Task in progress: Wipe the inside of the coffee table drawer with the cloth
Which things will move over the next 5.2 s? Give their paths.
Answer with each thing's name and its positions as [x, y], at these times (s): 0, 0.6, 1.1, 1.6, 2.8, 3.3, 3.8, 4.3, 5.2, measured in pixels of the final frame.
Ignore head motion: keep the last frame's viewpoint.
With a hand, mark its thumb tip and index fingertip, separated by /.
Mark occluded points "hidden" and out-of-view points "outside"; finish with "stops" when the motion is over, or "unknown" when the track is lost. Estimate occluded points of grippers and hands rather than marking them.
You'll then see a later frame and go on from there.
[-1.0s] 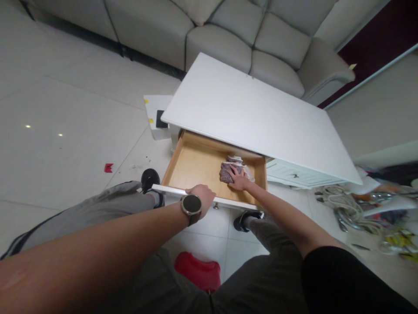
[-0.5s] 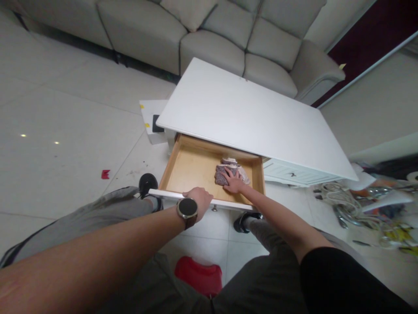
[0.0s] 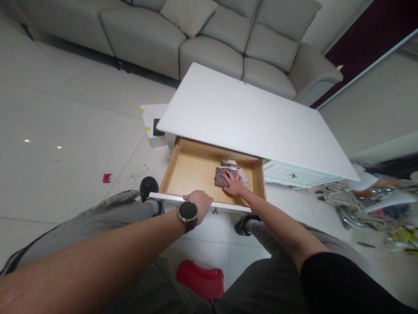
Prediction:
gray and white patterned cloth: [230, 174] [213, 175] [205, 170] [242, 170] [240, 169] [236, 188] [194, 179] [193, 160] [240, 188]
right hand: [223, 189]/[221, 174] [207, 192]/[204, 176] [196, 186]/[193, 172] [235, 179]/[237, 170] [233, 177]/[232, 168] [238, 201]/[232, 193] [196, 193]/[188, 185] [193, 170]/[188, 163] [241, 202]/[234, 190]

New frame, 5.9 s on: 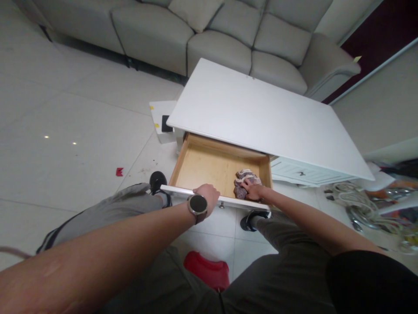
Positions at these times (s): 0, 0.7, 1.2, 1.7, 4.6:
gray and white patterned cloth: [246, 185] [246, 184] [246, 184] [246, 184] [194, 173]
left hand: [216, 208]/[215, 200] [216, 208]/[214, 200] [215, 208]/[213, 200] [213, 207]/[214, 200] [211, 199]/[214, 199]
right hand: [246, 198]/[239, 186] [246, 198]/[238, 186] [245, 197]/[238, 186] [245, 197]/[238, 185] [197, 186]/[191, 177]

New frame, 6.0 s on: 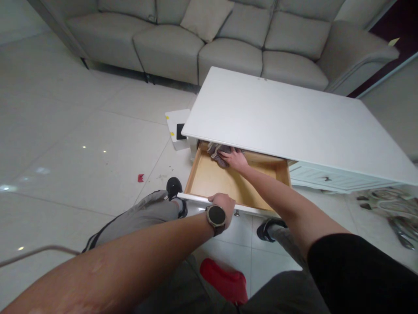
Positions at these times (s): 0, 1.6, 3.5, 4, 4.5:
gray and white patterned cloth: [221, 154] hidden [270, 175] [289, 135] [296, 139]
wooden drawer with white front: [236, 180] [235, 181] [237, 181] [241, 177] [244, 174]
left hand: [223, 218]/[230, 206] [237, 216]/[236, 220] [229, 216]/[229, 216] unknown

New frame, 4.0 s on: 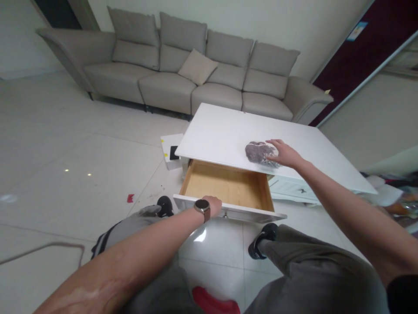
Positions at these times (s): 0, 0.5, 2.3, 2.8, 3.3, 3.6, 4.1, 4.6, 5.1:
wooden drawer with white front: [226, 189] [229, 187] [233, 177] [236, 181] stops
right hand: [267, 158]/[265, 144] [257, 201]/[258, 204] unknown

